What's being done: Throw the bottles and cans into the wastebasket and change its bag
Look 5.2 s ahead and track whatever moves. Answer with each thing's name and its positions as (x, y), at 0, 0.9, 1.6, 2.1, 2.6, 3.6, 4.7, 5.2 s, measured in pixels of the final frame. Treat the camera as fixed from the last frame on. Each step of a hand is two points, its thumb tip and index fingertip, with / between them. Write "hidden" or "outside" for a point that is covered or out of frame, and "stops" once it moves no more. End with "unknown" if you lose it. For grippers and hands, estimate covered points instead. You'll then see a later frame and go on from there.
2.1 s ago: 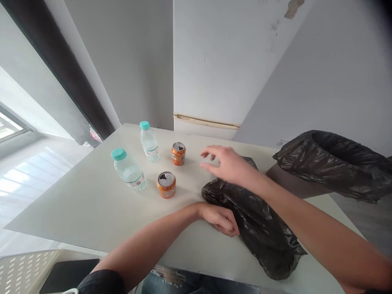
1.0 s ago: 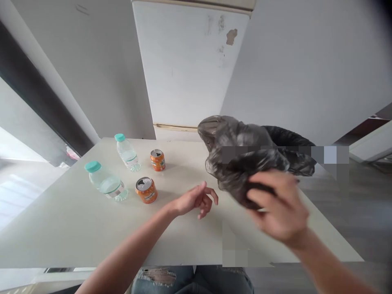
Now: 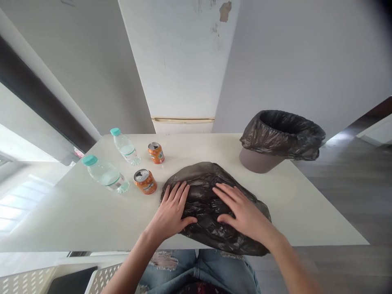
loose black plastic bag: (211, 204) (210, 208) (214, 202) (218, 205) (219, 202) (201, 192) (213, 186) (204, 193)
left hand: (195, 216)/(192, 187) (175, 207)/(182, 203) (176, 204)/(181, 200) (175, 204)/(182, 198) (173, 206)/(182, 197) (182, 213)/(180, 193) (178, 206)/(183, 200) (169, 208)/(175, 204)
right hand: (219, 215)/(215, 188) (231, 194)/(233, 181) (238, 181)/(236, 166) (255, 176)/(257, 168) (256, 176)/(256, 176) (221, 214)/(205, 201) (189, 209)/(181, 191) (216, 186)/(212, 171)

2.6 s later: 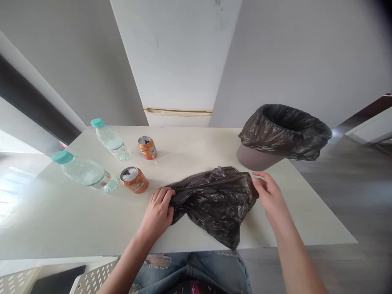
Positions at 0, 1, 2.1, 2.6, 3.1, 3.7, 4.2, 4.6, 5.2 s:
loose black plastic bag: (214, 201) (195, 190) (208, 184) (198, 191) (211, 186) (192, 193) (200, 195) (197, 197) (196, 197)
left hand: (165, 207)/(175, 196) (175, 214)/(173, 192) (171, 206)/(176, 199) (161, 208)/(167, 204) (166, 213)/(175, 208) (144, 209)/(153, 205) (168, 211)/(164, 189) (204, 223)/(196, 192) (173, 216)/(173, 193)
right hand: (254, 176)/(254, 175) (217, 216)/(200, 201) (182, 209)/(174, 190) (212, 184)/(208, 168) (178, 214)/(167, 199) (234, 178)/(228, 182) (256, 192)/(243, 172) (194, 210)/(188, 187) (228, 197)/(227, 178)

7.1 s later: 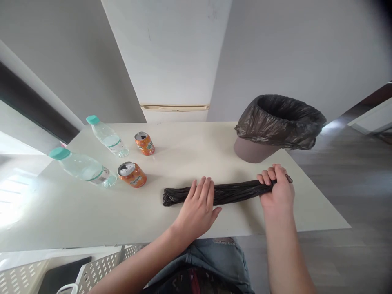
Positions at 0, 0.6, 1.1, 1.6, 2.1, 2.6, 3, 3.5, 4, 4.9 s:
loose black plastic bag: (222, 194) (225, 198) (211, 200) (204, 205) (188, 207) (190, 207) (183, 206) (188, 206) (188, 206) (196, 199)
left hand: (218, 206)/(214, 183) (220, 200)/(221, 197) (188, 208)/(190, 196) (176, 200)/(179, 187) (172, 210)/(177, 194) (178, 211)/(186, 196) (165, 209)/(171, 196) (201, 227)/(196, 197) (182, 212)/(181, 190) (178, 209)/(177, 204)
right hand: (273, 162)/(276, 170) (259, 162)/(256, 167) (227, 172)/(229, 159) (169, 203)/(177, 173) (191, 215)/(186, 191) (200, 217)/(197, 191) (201, 214)/(196, 192) (202, 213)/(196, 192) (204, 212)/(196, 192) (217, 204)/(201, 197)

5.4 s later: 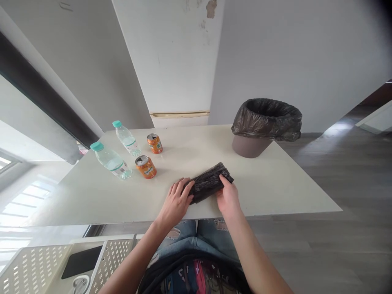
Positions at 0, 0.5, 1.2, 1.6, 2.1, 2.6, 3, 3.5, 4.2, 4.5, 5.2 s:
loose black plastic bag: (206, 183) (215, 185) (192, 194) (188, 197) (190, 194) (193, 186) (193, 186) (195, 187) (196, 185) (217, 177) (278, 182)
left hand: (190, 195)/(194, 182) (206, 201)/(212, 195) (192, 203)/(195, 204) (181, 206)/(188, 192) (184, 205)/(192, 193) (176, 199)/(184, 189) (175, 200)/(184, 192) (173, 200)/(182, 192) (172, 202)/(180, 193) (172, 202)/(180, 192) (171, 200)/(177, 189)
right hand: (220, 174)/(219, 172) (211, 179)/(212, 175) (196, 192)/(190, 189) (183, 199)/(186, 190) (188, 198)/(183, 181) (186, 196)/(182, 182) (185, 197)/(182, 181) (180, 184)/(181, 174) (182, 186)/(181, 174) (206, 182)/(203, 171) (268, 184)/(261, 170)

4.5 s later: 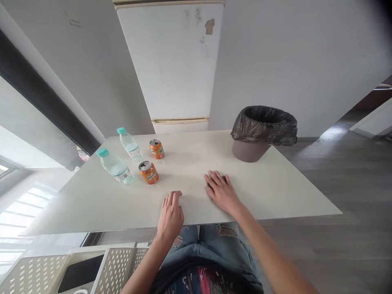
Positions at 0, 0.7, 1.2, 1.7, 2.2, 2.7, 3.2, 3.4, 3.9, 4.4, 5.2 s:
loose black plastic bag: (219, 182) (279, 187) (285, 189) stops
left hand: (175, 207)/(183, 197) (174, 206)/(180, 195) (177, 206)/(184, 201) (182, 189)/(183, 192) (191, 159)/(184, 165) (193, 163)/(181, 165) stops
right hand: (208, 187)/(205, 176) (269, 188)/(262, 175) (232, 183)/(225, 180) (191, 172)/(191, 175) (191, 164)/(193, 167) (190, 163)/(194, 166) (192, 153)/(203, 157) stops

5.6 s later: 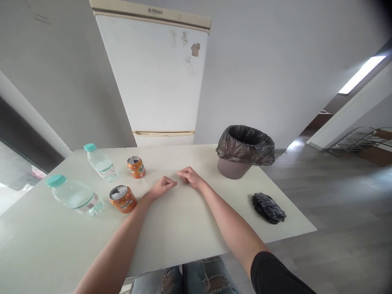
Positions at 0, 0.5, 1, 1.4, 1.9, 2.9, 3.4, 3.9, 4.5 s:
wastebasket with black liner: (243, 150) (243, 150) (243, 150) (241, 151) (195, 161) (162, 174) stops
clear bottle with teal cap: (76, 196) (76, 196) (76, 196) (76, 196) (76, 196) (76, 196) (35, 150) (174, 139) (172, 156)
left hand: (179, 183)/(165, 185) (179, 183)/(165, 185) (178, 183)/(165, 185) (178, 184)/(165, 186) (202, 254)/(194, 242) (198, 260)/(187, 241) (199, 260)/(187, 240) (203, 253)/(188, 238) (200, 258)/(187, 239)
right hand: (177, 174)/(188, 177) (176, 175)/(187, 177) (211, 151)/(209, 155) (242, 150)/(239, 145) (202, 163)/(194, 160) (63, 192)/(55, 182) outside/(33, 121) (166, 124)/(174, 118) (167, 158)/(168, 152)

